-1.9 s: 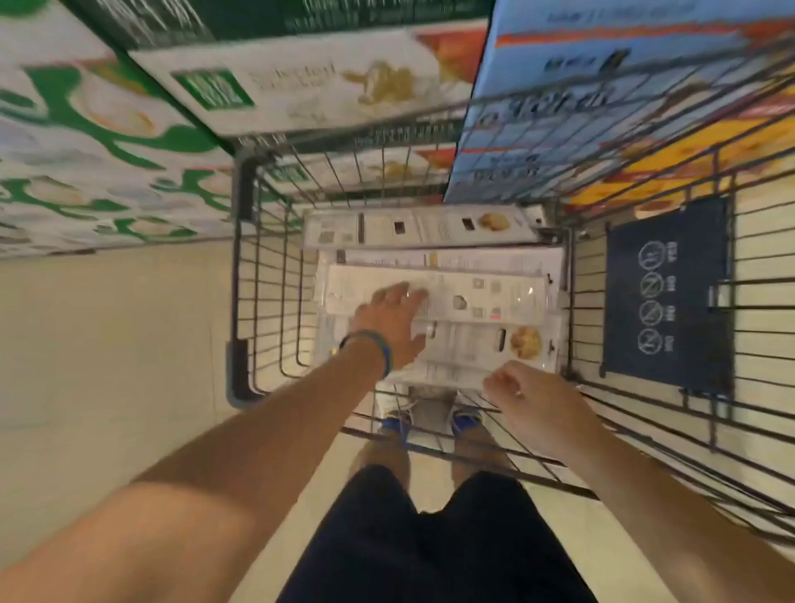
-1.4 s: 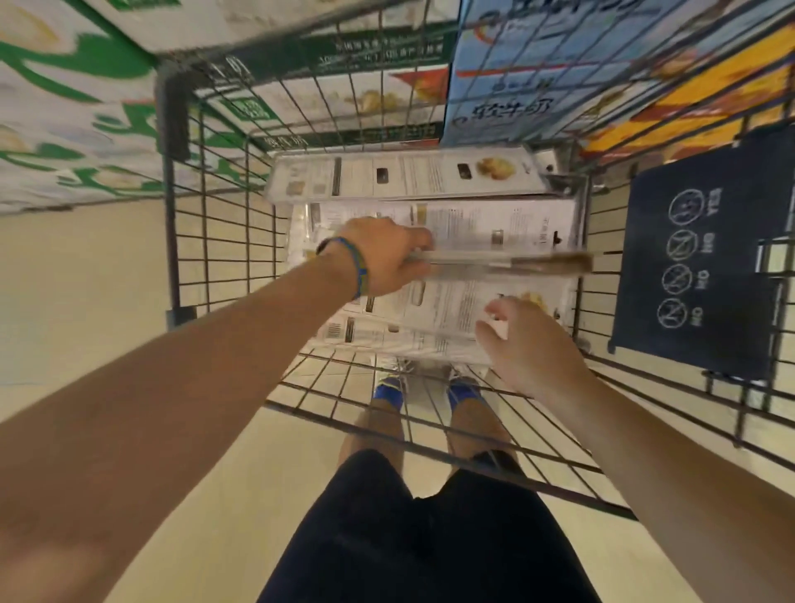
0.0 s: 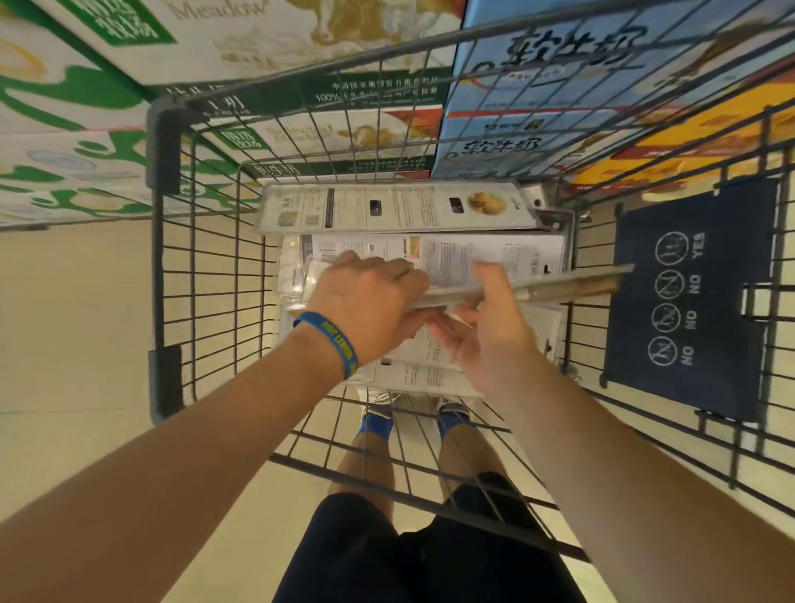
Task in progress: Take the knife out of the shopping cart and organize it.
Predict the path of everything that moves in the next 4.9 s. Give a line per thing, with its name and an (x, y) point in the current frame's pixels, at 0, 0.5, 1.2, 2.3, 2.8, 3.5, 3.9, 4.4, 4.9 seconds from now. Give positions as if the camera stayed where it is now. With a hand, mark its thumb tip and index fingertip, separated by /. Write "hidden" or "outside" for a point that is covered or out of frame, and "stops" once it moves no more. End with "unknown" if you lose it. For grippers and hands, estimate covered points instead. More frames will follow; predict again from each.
wood-handled knife in white and yellow pack: (460, 293) (394, 222) (416, 202) (437, 199) stops
steel-handled cleaver in black pack: (420, 342) (420, 342) (418, 318) (397, 247) (398, 267) (566, 136) (373, 217) outside outside
folding cart child seat with navy flap: (689, 298) (689, 298) (689, 298) (689, 298) (689, 298) (689, 298) (689, 298) (749, 328) outside
left hand: (428, 300)/(405, 285) (385, 252)/(377, 250) (398, 325)/(398, 303) (304, 235)/(351, 238) (387, 275)/(386, 275) (354, 313)/(323, 312) (265, 146)/(245, 52) unknown
right hand: (467, 248)/(445, 275) (423, 225)/(422, 230) (423, 235)/(425, 210) (478, 195)/(474, 233) (470, 226)/(465, 272) (637, 94)/(536, 161) (537, 170)/outside outside outside

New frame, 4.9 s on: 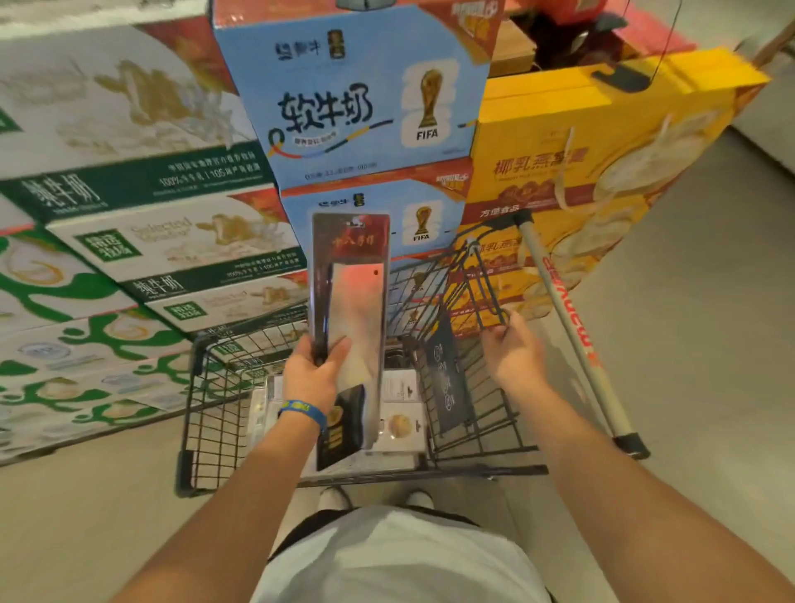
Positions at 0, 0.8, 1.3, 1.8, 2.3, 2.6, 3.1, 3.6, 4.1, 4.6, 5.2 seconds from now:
steel-handled cleaver in black pack: (348, 336) (285, 284) (476, 287) (422, 362) (420, 369) stops
steel-handled cleaver in black pack: (379, 426) (379, 426) (379, 426) (379, 426) (379, 426) (379, 426) (341, 423) (284, 391) (276, 392) (306, 349) (498, 290)
folding cart child seat with navy flap: (447, 373) (421, 358) (423, 378) (404, 382) (393, 386) (393, 386) (393, 386) (393, 386) (393, 386) (403, 388) (413, 390)
left hand: (346, 341)/(337, 343) (277, 312)/(269, 316) (386, 390)/(374, 364) (369, 413)/(377, 390) (275, 416)/(283, 417) (260, 431)/(267, 438) (301, 447)/(316, 406) (267, 387)/(245, 400) (226, 406)/(216, 449) (247, 371)/(287, 396) (386, 380)/(397, 405)
right hand: (489, 329)/(496, 325) (296, 308)/(314, 289) (469, 323)/(471, 325) (439, 385)/(439, 382) (302, 319)/(300, 338) (271, 401)/(270, 416) (333, 447)/(342, 446) (325, 434)/(323, 451) (264, 381)/(281, 391) (281, 354)/(319, 362) (498, 309)/(502, 348)

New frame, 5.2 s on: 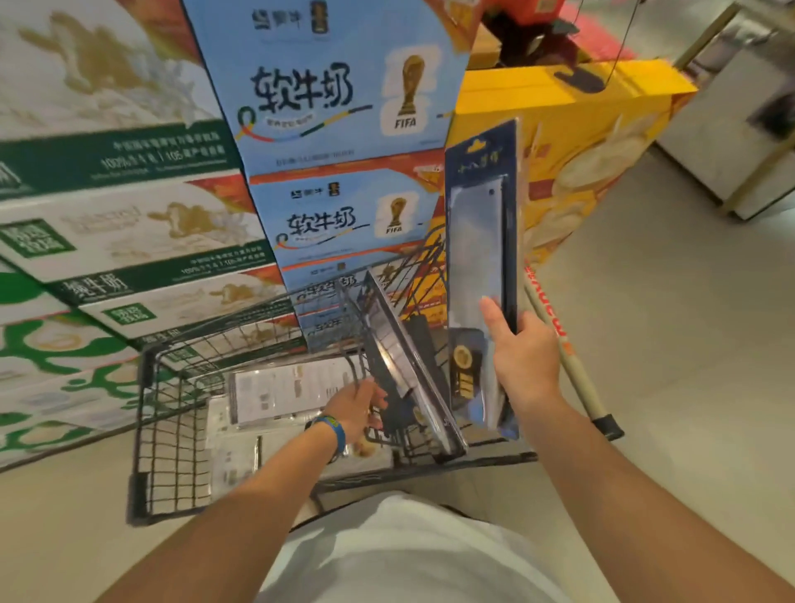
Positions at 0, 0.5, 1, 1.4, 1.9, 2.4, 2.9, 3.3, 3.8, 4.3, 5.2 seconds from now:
steel-handled cleaver in black pack: (484, 280) (427, 360) stops
steel-handled cleaver in black pack: (267, 454) (267, 454) (267, 454) (267, 454) (332, 467) (326, 489) (324, 446) (286, 432) (313, 382) (483, 308) (432, 350)
left hand: (369, 376)/(382, 401) (363, 380)/(379, 411) (323, 387)/(350, 410) (243, 425)/(253, 441) (262, 461)/(264, 425) (269, 470)/(264, 470) (258, 419)/(247, 441) (224, 422)/(228, 457) (219, 342)/(258, 380) (364, 385)/(364, 400) (360, 390)/(365, 409)
right hand: (488, 297)/(493, 336) (442, 385)/(451, 389) (376, 352)/(381, 374) (265, 431)/(271, 450) (313, 451)/(317, 462) (299, 453)/(296, 462) (290, 429)/(296, 435) (263, 408)/(268, 421) (281, 368)/(292, 374) (492, 321)/(500, 339) (449, 376)/(454, 374)

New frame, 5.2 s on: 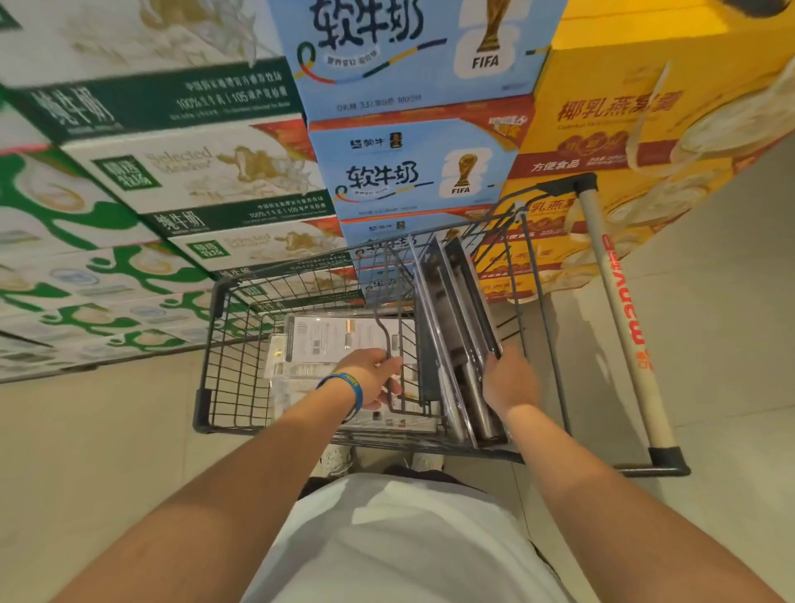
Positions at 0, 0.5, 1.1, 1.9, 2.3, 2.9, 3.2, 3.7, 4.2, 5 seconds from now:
wood-handled knife in white and yellow pack: (379, 420) (379, 420) (346, 409) (339, 411) (320, 383) (336, 381) (342, 361) (398, 279) (313, 286) (356, 319)
left hand: (396, 355)/(398, 375) (308, 376)/(308, 404) (301, 407)/(303, 389) (303, 388)/(301, 387) (256, 400)/(251, 401) (279, 337)/(290, 356) (295, 330)/(311, 337) (317, 331)/(324, 315) (224, 297)/(235, 285) (297, 404)/(293, 422)
right hand: (493, 356)/(500, 355) (353, 320)/(349, 318) (354, 413)/(360, 390) (340, 386)/(338, 396) (304, 377)/(307, 371) (301, 331)/(297, 342) (316, 317)/(320, 326) (402, 286)/(432, 270) (286, 305)/(288, 286) (342, 308)/(338, 306)

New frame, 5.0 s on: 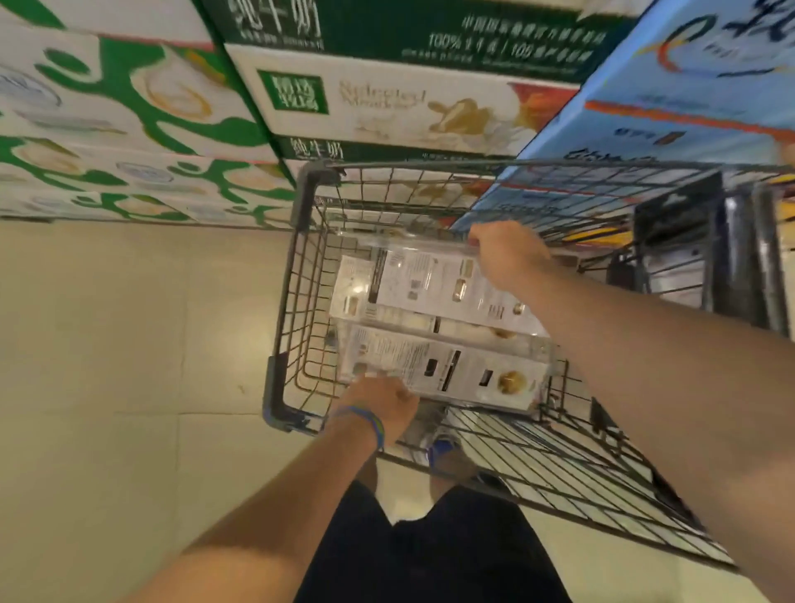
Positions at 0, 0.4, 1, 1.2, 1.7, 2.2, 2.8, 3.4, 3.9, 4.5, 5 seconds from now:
wood-handled knife in white and yellow pack: (447, 246) (475, 244) stops
cleaver in yellow pack with white back: (457, 288) (457, 288) (478, 300) (471, 312) (598, 247) (659, 206) outside (697, 334) (710, 354) (756, 366) (756, 366)
folding cart child seat with navy flap: (616, 337) (616, 337) (616, 337) (616, 337) (616, 337) (616, 337) (616, 337) (600, 360) (623, 363) (615, 352) (615, 352)
left hand: (414, 391)/(403, 413) (375, 313)/(361, 307) (390, 289)/(384, 314) (400, 309)/(399, 342) (399, 298)/(387, 297) (453, 216)/(438, 210) unknown
right hand: (490, 252)/(477, 244) (488, 255)/(514, 248) (442, 334)/(472, 293) (474, 337)/(478, 301) (688, 244)/(634, 289) outside outside outside outside (483, 406)/(478, 414) (436, 355)/(443, 375)

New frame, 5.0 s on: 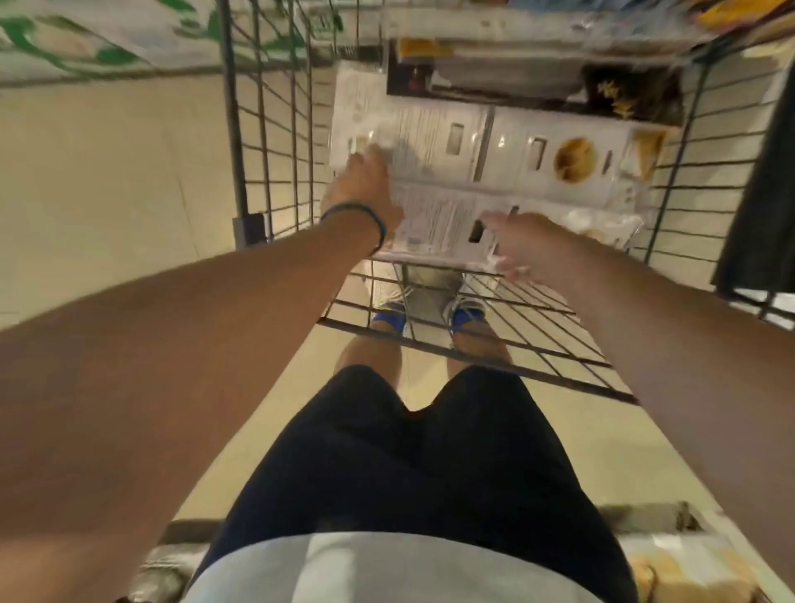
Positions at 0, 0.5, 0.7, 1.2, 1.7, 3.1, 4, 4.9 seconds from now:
black-handled cleaver in dark pack: (478, 230) (468, 242) (475, 235) (452, 203) hidden (273, 208) (304, 221) (268, 234)
white-backed knife pack: (484, 143) (484, 143) (484, 143) (484, 143) (484, 143) (484, 143) (526, 176) (533, 220)
left hand: (396, 210)/(377, 166) (457, 210)/(412, 231) (417, 168)/(392, 208) unknown
right hand: (479, 211)/(489, 238) (498, 245)/(485, 249) (509, 232)/(495, 239) (479, 443)/(442, 272) unknown

